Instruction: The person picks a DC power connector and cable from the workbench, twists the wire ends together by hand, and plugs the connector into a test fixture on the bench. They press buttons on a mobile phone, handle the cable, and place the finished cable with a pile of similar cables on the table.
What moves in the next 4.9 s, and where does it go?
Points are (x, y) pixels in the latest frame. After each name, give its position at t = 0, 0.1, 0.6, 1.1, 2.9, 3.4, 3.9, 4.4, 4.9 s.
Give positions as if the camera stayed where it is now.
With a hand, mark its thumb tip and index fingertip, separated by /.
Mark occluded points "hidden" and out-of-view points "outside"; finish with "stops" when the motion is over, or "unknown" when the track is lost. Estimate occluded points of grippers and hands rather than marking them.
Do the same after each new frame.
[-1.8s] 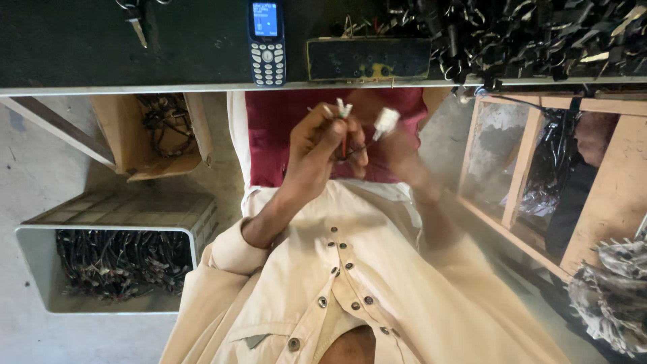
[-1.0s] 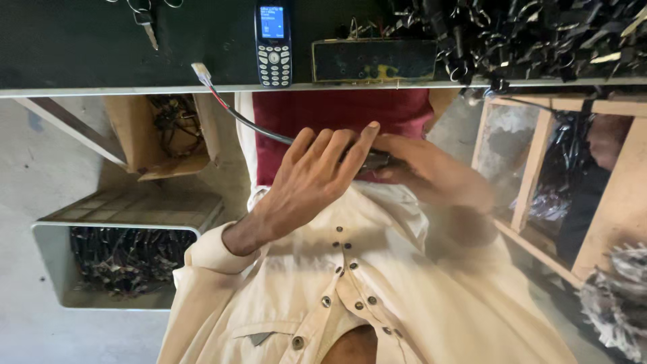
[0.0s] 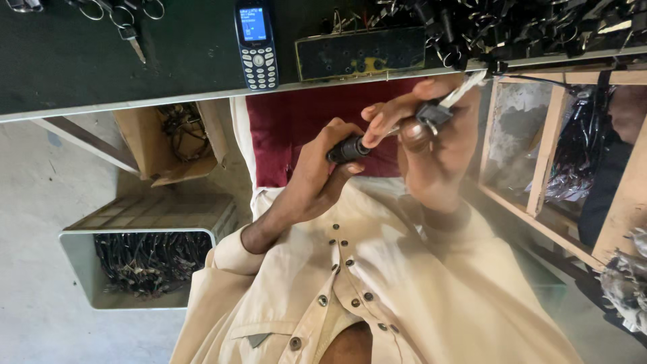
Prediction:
black key switch with cable: (346, 151) (346, 149) (344, 154) (253, 173) hidden hidden hidden hidden hidden
black key switch with cable: hidden hidden hidden hidden hidden (384, 153) (359, 121) (343, 110) (363, 127)
black-headed keys on ring: (433, 113) (428, 120) (409, 123) hidden hidden hidden hidden hidden hidden
left hand: (363, 166)/(357, 134) (362, 165)/(355, 134) (363, 167)/(357, 132) (321, 185)/(308, 157) (331, 136)/(339, 127) (359, 145)/(363, 109) (354, 122)/(370, 104) (344, 110)/(357, 107) (364, 137)/(373, 131)
right hand: (412, 135)/(425, 107) (409, 133)/(422, 104) (392, 134)/(402, 106) (352, 105)/(342, 103) unknown

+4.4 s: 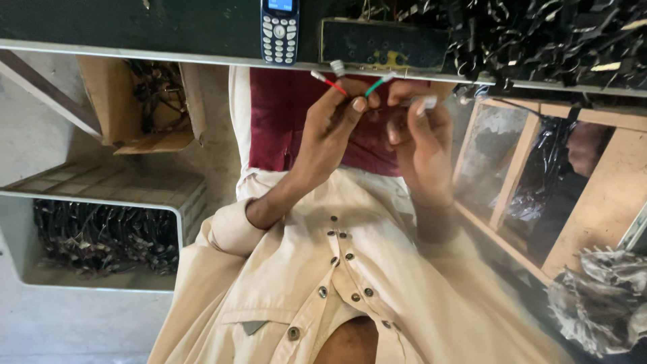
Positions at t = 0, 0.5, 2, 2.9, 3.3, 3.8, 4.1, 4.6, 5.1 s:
black key switch with cable: (358, 99) (375, 120) (375, 138) (378, 124) (392, 127) (379, 128) stops
left hand: (362, 99)/(373, 99) (377, 130)/(384, 125) (372, 125)/(382, 149) (378, 130)/(378, 127) (389, 136)/(390, 131) (374, 133)/(373, 136) stops
right hand: (414, 106)/(400, 94) (391, 114)/(387, 107) (392, 115)/(377, 114) (386, 116)/(380, 116) (407, 115)/(403, 117) (377, 128)/(387, 125) (403, 118)/(400, 115) (389, 120)/(392, 127) (401, 117)/(399, 115)

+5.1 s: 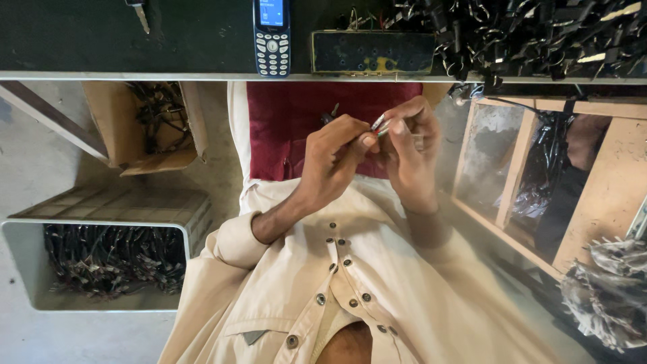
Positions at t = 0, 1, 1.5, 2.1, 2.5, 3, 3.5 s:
black key switch with cable: (378, 129) (336, 127) (225, 167) (186, 153) (267, 138) (299, 148) (322, 142)
black-headed keys on ring: hidden hidden hidden hidden hidden (369, 146) (520, 98)
left hand: (369, 136)/(370, 136) (330, 127)/(339, 132) (148, 181)/(99, 167) outside (331, 160)/(334, 113) (358, 155)/(346, 142) (368, 161)/(369, 135)
right hand: (395, 119)/(393, 117) (345, 168)/(340, 140) (322, 181)/(310, 128) (312, 163)/(298, 153) (348, 144)/(343, 102) (382, 155)/(376, 141) (492, 120)/(489, 78)

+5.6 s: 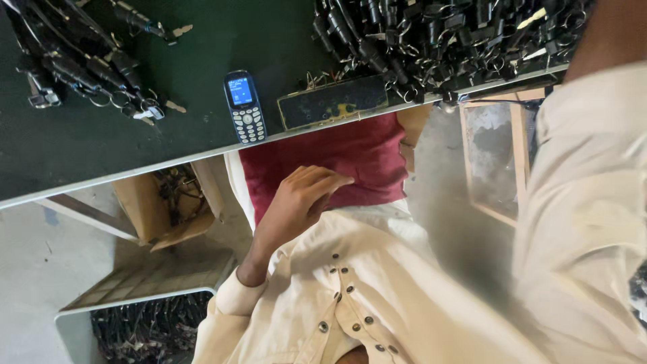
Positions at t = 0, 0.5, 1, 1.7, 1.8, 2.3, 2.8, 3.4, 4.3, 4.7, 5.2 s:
black key switch with cable: hidden hidden hidden (324, 150) (325, 152) (339, 161) (339, 163) (339, 164) (337, 166) (319, 182) (257, 235)
left hand: (330, 192)/(346, 178) (327, 192)/(342, 181) (316, 168)/(324, 152) (328, 156)/(340, 151) (326, 156)/(337, 149) (343, 169)/(348, 168) (338, 174)/(342, 170) (339, 170)/(334, 179) (334, 168)/(332, 180) (308, 181)/(316, 192) (79, 258)/(83, 237)

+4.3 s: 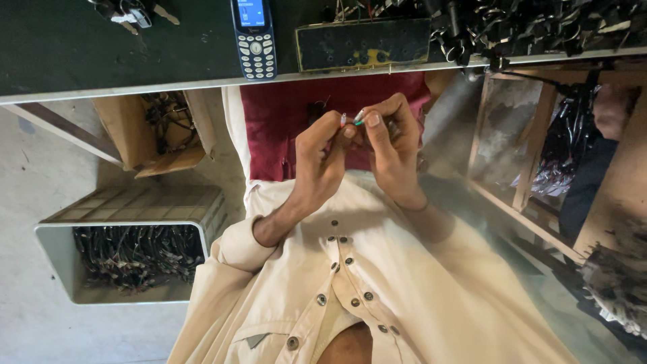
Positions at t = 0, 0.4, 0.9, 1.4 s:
black key switch with cable: (353, 125) (332, 142) (253, 191) (312, 158)
left hand: (349, 127)/(345, 141) (321, 140)/(326, 152) (36, 194)/(41, 169) (348, 175)/(348, 137)
right hand: (372, 116)/(373, 117) (354, 152)/(352, 109) (378, 188)/(352, 165) (378, 168)/(369, 141)

